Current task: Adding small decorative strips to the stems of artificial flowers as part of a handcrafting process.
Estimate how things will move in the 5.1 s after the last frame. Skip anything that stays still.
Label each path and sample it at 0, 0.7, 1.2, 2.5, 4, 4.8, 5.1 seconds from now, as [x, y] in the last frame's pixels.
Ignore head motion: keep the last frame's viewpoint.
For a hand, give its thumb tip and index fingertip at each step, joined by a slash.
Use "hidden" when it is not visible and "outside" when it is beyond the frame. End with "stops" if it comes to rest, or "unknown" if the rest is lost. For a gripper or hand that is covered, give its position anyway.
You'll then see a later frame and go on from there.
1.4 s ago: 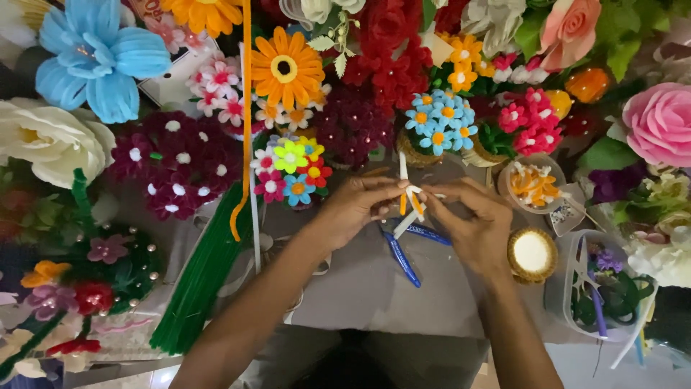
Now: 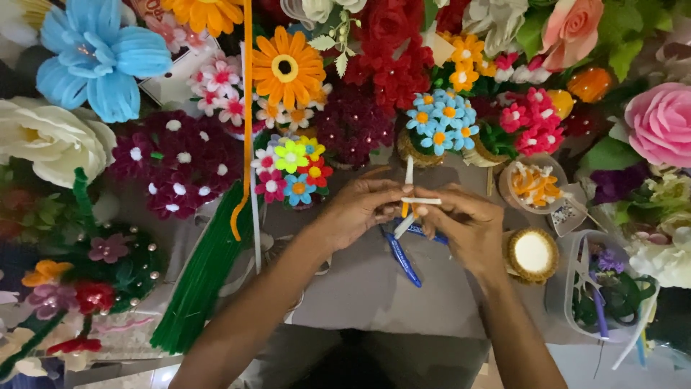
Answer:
white and orange pipe cleaner bundle: [408, 199] [423, 200] [430, 201] [417, 214] [416, 197] [429, 190] [429, 194]
left hand: [406, 193]/[412, 191] [415, 219]/[417, 210] [419, 228]/[425, 215] [411, 218]/[410, 220] [415, 209]/[416, 208] [423, 201]/[426, 193] [423, 210]/[424, 196]
right hand: [417, 210]/[418, 192] [429, 198]/[426, 194] [441, 199]/[438, 197] [418, 222]/[410, 211] [414, 207]/[421, 181] [439, 181]/[435, 182] [443, 189]/[437, 187]

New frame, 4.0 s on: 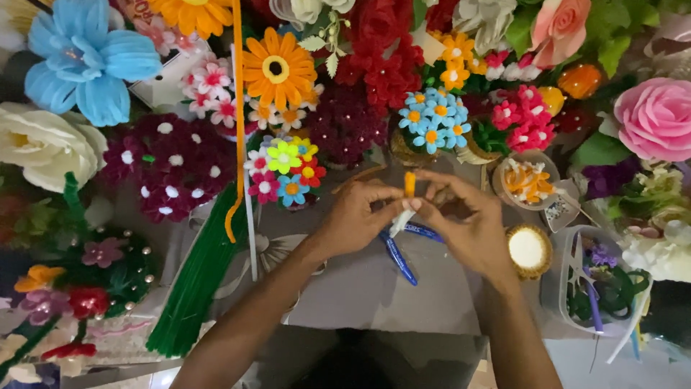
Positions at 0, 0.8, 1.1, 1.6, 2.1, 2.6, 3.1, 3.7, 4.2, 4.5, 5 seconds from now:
white and orange pipe cleaner bundle: [409, 196] [422, 189] [422, 193] [407, 215] [404, 211] [421, 198] [416, 202] [420, 196] [410, 186] [408, 180] [404, 181]
left hand: [409, 207]/[410, 207] [416, 200]/[419, 191] [416, 208]/[418, 194] [409, 222]/[411, 220] [405, 206]/[407, 213] [412, 206]/[414, 206] [408, 206]/[412, 214] [409, 213]/[401, 215] [406, 194]/[410, 196] [405, 186]/[410, 186] [401, 183]/[405, 182]
right hand: [407, 205]/[414, 179] [432, 179]/[428, 180] [436, 187]/[430, 185] [416, 220]/[409, 210] [412, 209]/[418, 206] [406, 205]/[417, 201] [422, 221]/[415, 195] [420, 218]/[419, 207] [429, 186]/[429, 186] [415, 202]/[414, 201] [401, 197]/[398, 201]

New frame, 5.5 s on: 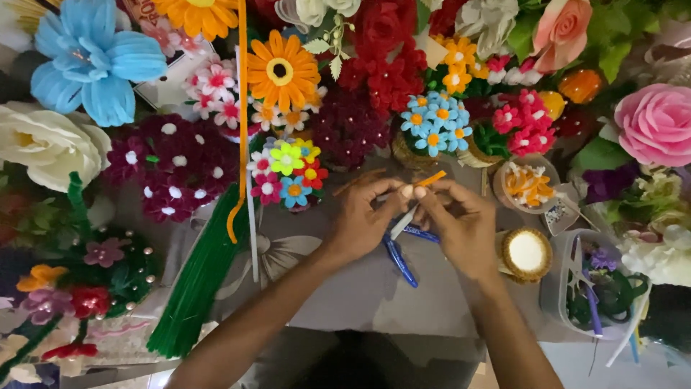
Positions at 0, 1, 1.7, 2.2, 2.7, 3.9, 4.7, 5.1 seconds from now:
white and orange pipe cleaner bundle: [415, 188] [412, 194] [405, 185] [407, 187] [413, 205] [410, 199] stops
left hand: [411, 189]/[411, 196] [416, 199]/[415, 196] [410, 188]/[402, 182] [414, 194]/[412, 191] [414, 216]/[414, 214] [404, 197]/[413, 205] stops
right hand: [416, 189]/[416, 188] [415, 202]/[416, 193] [412, 202]/[414, 191] [407, 206]/[409, 198] [406, 208]/[412, 188] [416, 208]/[408, 194] [409, 208]/[403, 197] [419, 205]/[408, 196]

